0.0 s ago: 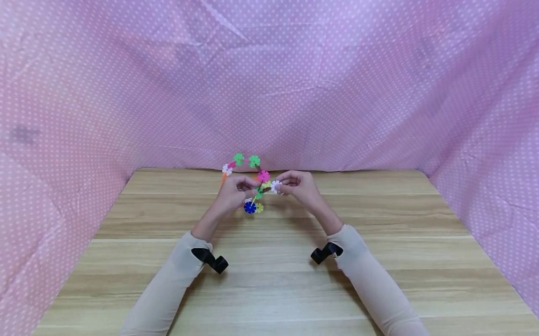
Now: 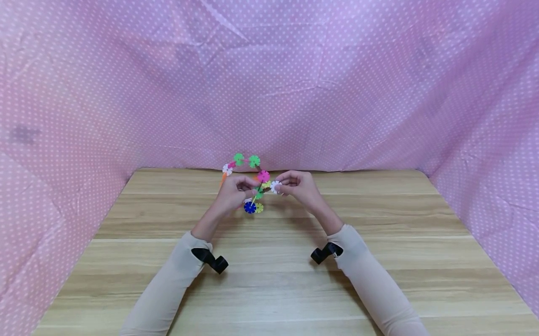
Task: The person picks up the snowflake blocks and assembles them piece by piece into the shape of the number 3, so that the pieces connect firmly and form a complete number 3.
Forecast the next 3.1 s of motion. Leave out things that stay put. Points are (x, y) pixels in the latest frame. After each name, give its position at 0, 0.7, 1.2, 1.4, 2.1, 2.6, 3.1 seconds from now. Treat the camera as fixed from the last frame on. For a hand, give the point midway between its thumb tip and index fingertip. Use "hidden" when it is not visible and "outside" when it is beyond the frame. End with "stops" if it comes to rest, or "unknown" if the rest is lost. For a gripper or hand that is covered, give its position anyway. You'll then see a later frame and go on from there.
multicolored snowflake block assembly: (264, 176) (265, 176) (266, 174) (264, 173) (258, 199) (248, 205) (238, 206)
white snowflake block: (275, 187) (273, 187) (277, 183) (276, 182) (271, 197) (263, 198) (253, 198)
right hand: (274, 185) (272, 185) (275, 181) (275, 183) (271, 198) (262, 198) (261, 202)

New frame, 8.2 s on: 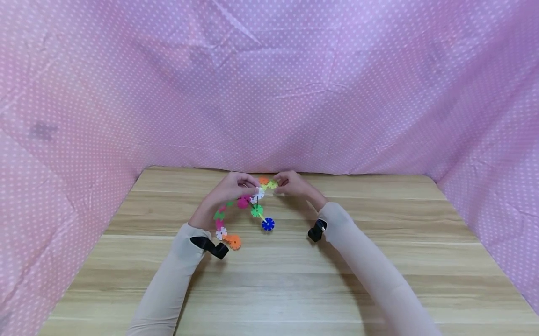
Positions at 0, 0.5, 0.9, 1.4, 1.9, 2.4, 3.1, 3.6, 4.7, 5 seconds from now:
multicolored snowflake block assembly: (243, 203) (245, 202) (248, 203) (248, 202) (250, 203) (251, 203) (252, 204) (254, 205) (251, 205) (245, 206)
white snowflake block: (259, 193) (259, 194) (262, 195) (263, 196) (264, 197) (266, 198) (267, 199) (268, 200) (263, 199) (257, 199)
yellow snowflake block: (273, 185) (277, 189) (283, 197) (281, 185) (279, 183) (278, 185) (280, 187) (280, 189) (274, 187) (265, 186)
left hand: (256, 190) (256, 191) (259, 193) (260, 192) (262, 193) (262, 194) (265, 195) (267, 196) (267, 186) (260, 184)
right hand: (272, 186) (275, 191) (281, 195) (279, 184) (278, 183) (277, 185) (279, 186) (280, 187) (274, 184) (266, 183)

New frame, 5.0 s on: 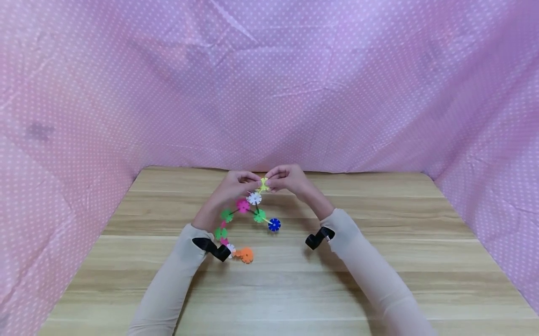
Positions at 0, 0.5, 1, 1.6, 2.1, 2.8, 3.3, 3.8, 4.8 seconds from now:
multicolored snowflake block assembly: (243, 205) (232, 208) stops
white snowflake block: (255, 198) (241, 197) (240, 199) stops
yellow snowflake block: (259, 190) (244, 190) (243, 191) (246, 191) stops
yellow snowflake block: (264, 185) (248, 181) (247, 183) (251, 183) (254, 184) stops
white snowflake block: hidden (252, 198) (251, 199) (262, 204) (266, 191) (266, 180) (265, 181) stops
left hand: (258, 183) (240, 181) (240, 182) (244, 181) (247, 182) stops
right hand: (264, 182) (257, 190) (247, 201) (258, 206) (263, 190) (262, 179) (262, 181) (263, 184) (263, 185)

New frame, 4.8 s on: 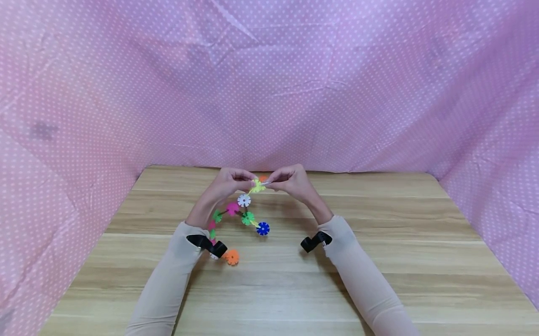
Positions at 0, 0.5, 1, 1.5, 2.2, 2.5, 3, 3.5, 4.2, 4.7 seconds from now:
multicolored snowflake block assembly: (233, 209) (233, 209) (238, 209) (238, 208) (242, 211) (238, 212) (222, 211) (221, 210) (225, 213) (236, 214)
white snowflake block: (244, 201) (244, 202) (248, 202) (249, 203) (254, 207) (248, 206) (232, 200) (231, 200) (236, 202) (245, 202)
yellow snowflake block: (250, 193) (250, 194) (254, 194) (256, 196) (260, 199) (254, 197) (235, 191) (235, 191) (240, 194) (249, 195)
yellow snowflake block: (257, 186) (257, 187) (260, 187) (262, 188) (267, 192) (260, 190) (239, 182) (239, 183) (244, 186) (253, 186)
white snowflake block: (265, 185) (266, 185) (269, 184) (272, 186) (276, 190) (270, 189) (249, 178) (247, 179) (253, 183) (261, 181)
pink snowflake block: hidden hidden hidden hidden hidden hidden (242, 202) (242, 202) (250, 205) (265, 201)
left hand: (252, 183) (252, 184) (256, 185) (259, 186) (264, 190) (257, 188) (235, 180) (234, 181) (241, 184) (248, 184)
right hand: (264, 185) (264, 186) (268, 186) (271, 189) (272, 193) (266, 191) (256, 194) (241, 205) (245, 208) (260, 206)

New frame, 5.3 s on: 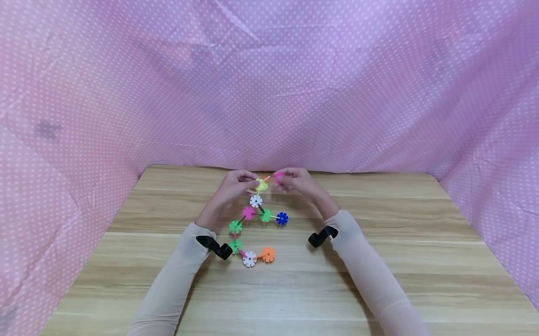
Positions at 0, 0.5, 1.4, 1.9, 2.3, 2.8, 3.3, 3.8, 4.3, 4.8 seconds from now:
pink snowflake block: (279, 176) (278, 174) (276, 178) (275, 179) (274, 179) (274, 181) (275, 183) (275, 181) (274, 179) (268, 175)
left hand: (255, 182) (257, 183) (257, 184) (261, 184) (264, 186) (265, 186) (266, 185) (267, 184) (266, 181) (262, 177)

